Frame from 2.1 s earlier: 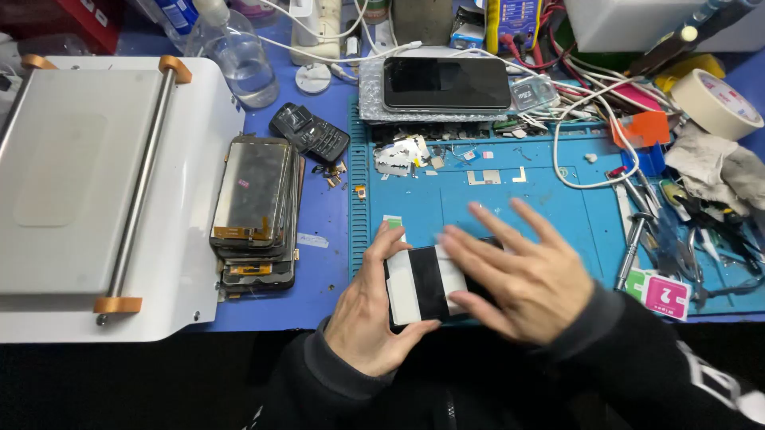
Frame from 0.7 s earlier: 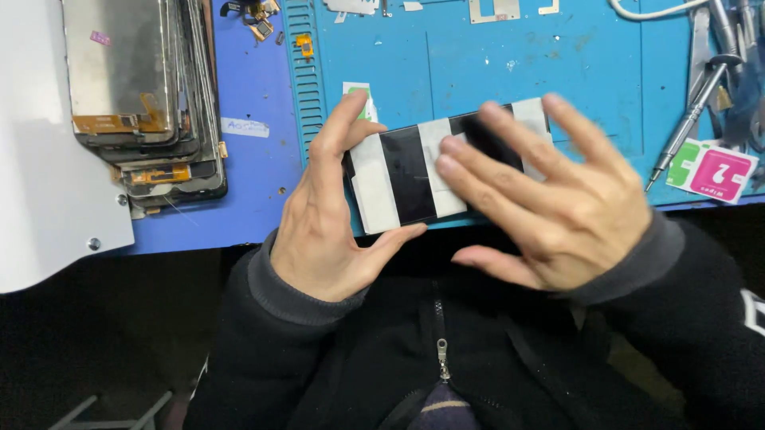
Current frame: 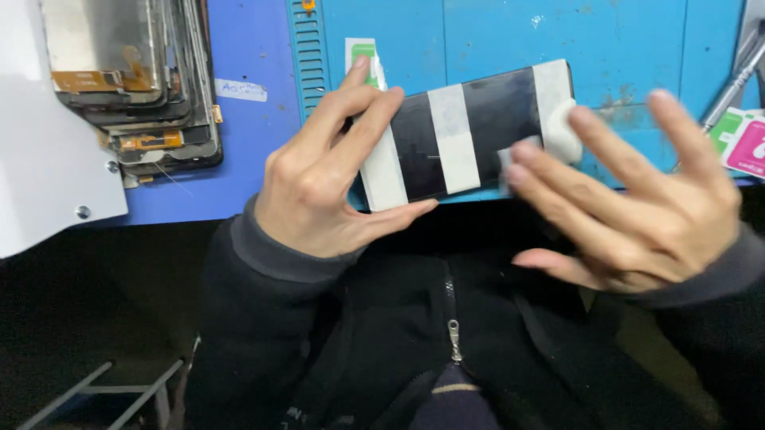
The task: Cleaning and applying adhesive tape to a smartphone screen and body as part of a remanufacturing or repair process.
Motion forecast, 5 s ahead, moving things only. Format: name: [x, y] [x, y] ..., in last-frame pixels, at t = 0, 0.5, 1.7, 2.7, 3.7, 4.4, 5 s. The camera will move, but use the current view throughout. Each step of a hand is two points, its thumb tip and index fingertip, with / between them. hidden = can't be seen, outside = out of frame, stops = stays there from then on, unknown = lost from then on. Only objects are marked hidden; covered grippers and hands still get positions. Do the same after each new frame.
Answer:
blue smartphone with white tape strips: [460, 136] [468, 136] [463, 115] [470, 124] [617, 184] outside outside
small white cleaning wipe: [514, 165] [567, 140] [511, 81] [383, 167] [728, 138] [665, 119] [755, 90]
left hand: [421, 196]/[396, 93] [439, 205]/[382, 99] [399, 166]/[388, 132] [361, 169]/[372, 136] [645, 206]/[655, 133] [732, 107]/[735, 77] [729, 121]/[760, 58]
right hand: [534, 262]/[524, 171] [577, 241]/[582, 148] [524, 203]/[516, 101] [452, 223]/[414, 160] [709, 117]/[747, 109] [726, 201]/[693, 126] outside

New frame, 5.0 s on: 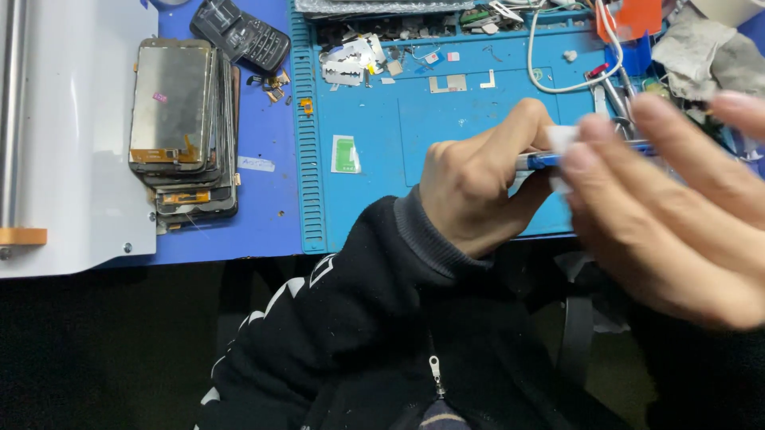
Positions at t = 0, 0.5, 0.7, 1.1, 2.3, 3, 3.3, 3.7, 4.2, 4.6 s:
blue smartphone with white tape strips: [616, 153] [594, 159] [615, 155] hidden [589, 137] [556, 152] [521, 148] [539, 166] [497, 151] [502, 168]
small white cleaning wipe: [562, 149] [537, 160] [551, 151] [526, 158] [643, 68] [609, 73] [555, 138] [573, 118] [500, 228] [515, 118]
left hand: [556, 166]/[550, 133] [556, 164]/[546, 141] [574, 163]/[561, 138] [562, 144]/[563, 135] [583, 180]/[610, 85] [553, 157]/[553, 77] [535, 150]/[515, 81] [555, 169]/[532, 95] [529, 168]/[493, 91] [523, 155]/[492, 100]
right hand: [596, 192]/[575, 148] [587, 201]/[558, 161] [612, 201]/[585, 159] [585, 204]/[541, 166] [671, 116]/[664, 70] [684, 217]/[625, 74] [596, 276]/[567, 135] [617, 244]/[593, 99] [542, 334]/[518, 212] [532, 273]/[531, 122]

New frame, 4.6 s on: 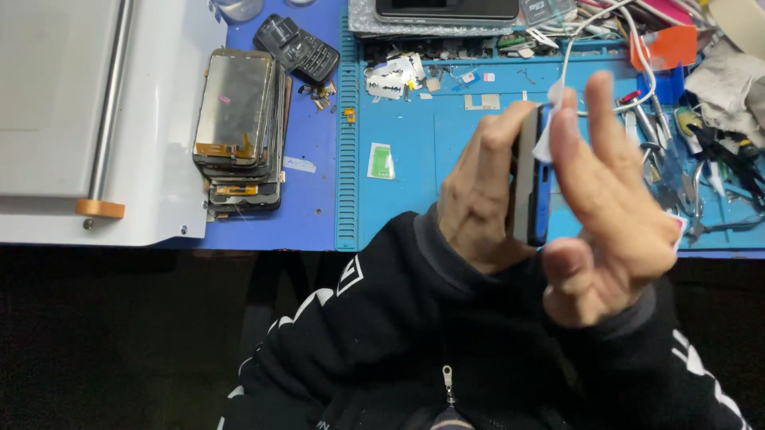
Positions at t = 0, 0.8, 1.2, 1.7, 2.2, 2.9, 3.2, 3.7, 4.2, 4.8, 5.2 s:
blue smartphone with white tape strips: [533, 176] [477, 149] [482, 158] [504, 191] [521, 167] [464, 179] [465, 178] [476, 193] [470, 200] [453, 204] [442, 211]
small white cleaning wipe: [549, 125] [464, 201] [467, 144] [523, 127] [616, 205] [540, 134] [538, 128] [552, 196] [574, 221] [512, 286] [492, 296]
left hand: [553, 166]/[527, 113] [507, 152]/[496, 121] [530, 168]/[499, 118] [570, 200]/[524, 119] [504, 155]/[553, 91] [464, 184]/[488, 130] [468, 176]/[492, 124] [478, 226]/[497, 138] [431, 228]/[384, 108] [392, 182]/[421, 115] [362, 160]/[419, 118]
right hand: [557, 258]/[563, 131] [464, 269]/[468, 214] [461, 266]/[475, 156] [512, 281]/[540, 116] [608, 254]/[622, 212] [537, 178]/[542, 130] [538, 169]/[545, 121] [571, 212]/[558, 192] [587, 238]/[574, 223] [536, 302]/[516, 281] [518, 307]/[497, 290]

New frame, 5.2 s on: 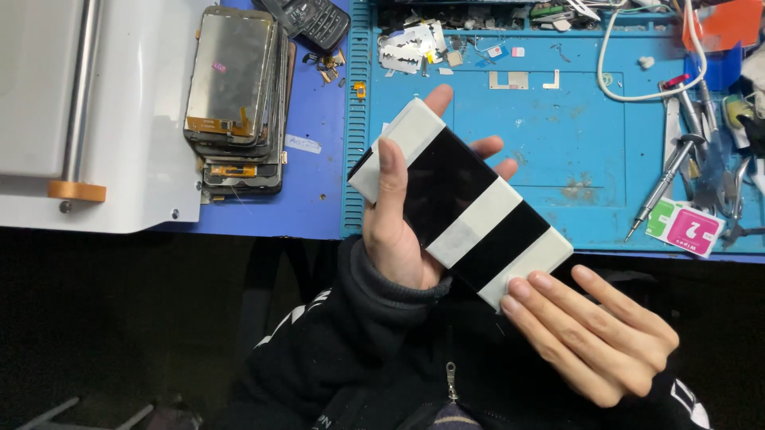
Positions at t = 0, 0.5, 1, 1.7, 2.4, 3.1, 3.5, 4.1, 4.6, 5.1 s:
blue smartphone with white tape strips: [461, 205] [476, 242] [476, 231] [476, 216] [440, 180] [443, 169] [440, 172] [450, 161] [464, 171] [457, 169]
small white cleaning wipe: [507, 299] [501, 311] [496, 323] [505, 308] [501, 255] [455, 233] [495, 175] [437, 189] [443, 183] [443, 192]
left hand: [377, 147]/[442, 95] [412, 168]/[452, 164] [395, 175]/[477, 86] [442, 155]/[476, 119] [351, 173]/[443, 114] [355, 161]/[445, 111] [357, 175]/[441, 116] [366, 172]/[459, 120] [378, 175]/[444, 110] [386, 182]/[432, 101]
right hand: [534, 312]/[514, 293] [529, 328]/[515, 336] [541, 326]/[515, 326] [541, 316]/[514, 300] [492, 310]/[505, 253] [472, 382]/[454, 247] [503, 312]/[490, 189] [458, 345]/[433, 195] [453, 361]/[438, 199] [461, 338]/[463, 189]

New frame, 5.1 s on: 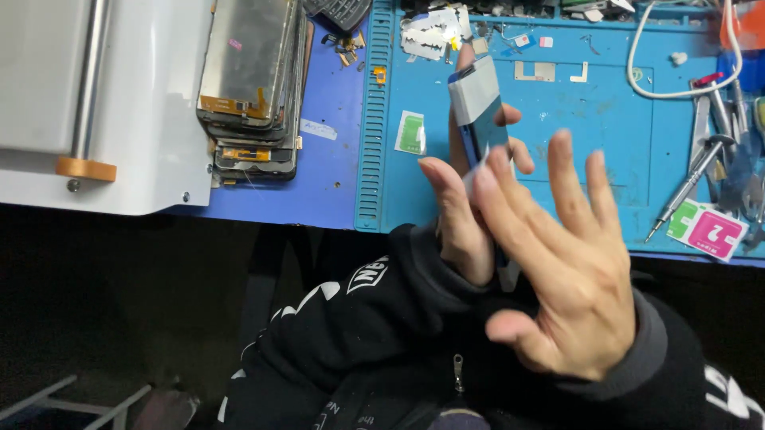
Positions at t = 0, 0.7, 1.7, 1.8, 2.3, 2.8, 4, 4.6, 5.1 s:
blue smartphone with white tape strips: [486, 155] [516, 137] [546, 202] [545, 203] [514, 195] [489, 182] [505, 189] [494, 176] [485, 157]
small white cleaning wipe: [478, 177] [545, 184] [593, 195] [611, 190] [550, 198] [516, 161] [495, 153] [473, 156] [468, 176]
left hand: [415, 164]/[463, 82] [532, 154]/[430, 69] [545, 176]/[550, 142] [543, 170]/[548, 139] [420, 142]/[534, 95] [413, 114]/[517, 79] [456, 135]/[525, 124] [436, 128]/[495, 107] [426, 132]/[477, 98]
right hand: [492, 329]/[496, 176] [542, 265]/[568, 194] [596, 225]/[614, 212] [606, 211]/[640, 190] [558, 217]/[573, 175] [505, 245]/[520, 158] [477, 259]/[503, 153] [462, 270]/[481, 154] [465, 289]/[481, 178]

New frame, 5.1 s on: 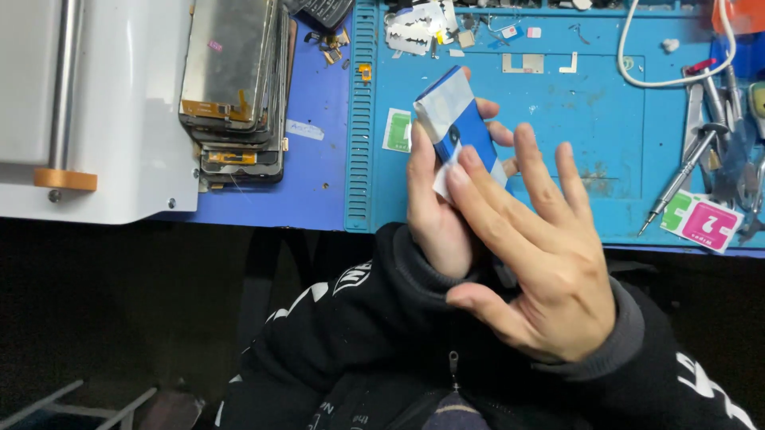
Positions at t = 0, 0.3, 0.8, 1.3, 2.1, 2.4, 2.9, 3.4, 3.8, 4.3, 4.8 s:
blue smartphone with white tape strips: [469, 155] [466, 158] [466, 157] [462, 141] [476, 140] [504, 159] [508, 170] [511, 174] [517, 183] [481, 178] [475, 159]
small white cleaning wipe: [446, 177] [450, 188] [452, 177] [478, 165] [504, 150] [487, 178] [550, 206] [537, 194] [577, 203] [600, 256] [599, 243]
left hand: [406, 132]/[458, 95] [400, 139]/[450, 91] [402, 138]/[444, 90] [429, 132]/[422, 103] [450, 135]/[427, 111] [454, 128]/[427, 99] [507, 141]/[433, 103] [506, 142]/[434, 111] [511, 150]/[435, 110] [400, 119]/[459, 44] [342, 136]/[461, 86]
right hand: [447, 292]/[460, 178] [465, 297]/[464, 188] [452, 295]/[459, 183] [476, 271]/[493, 163] [493, 248]/[494, 175] [512, 221]/[505, 193] [566, 224]/[568, 203] [563, 238]/[556, 194] [566, 240]/[564, 198] [625, 260]/[638, 231] [618, 247]/[635, 241]

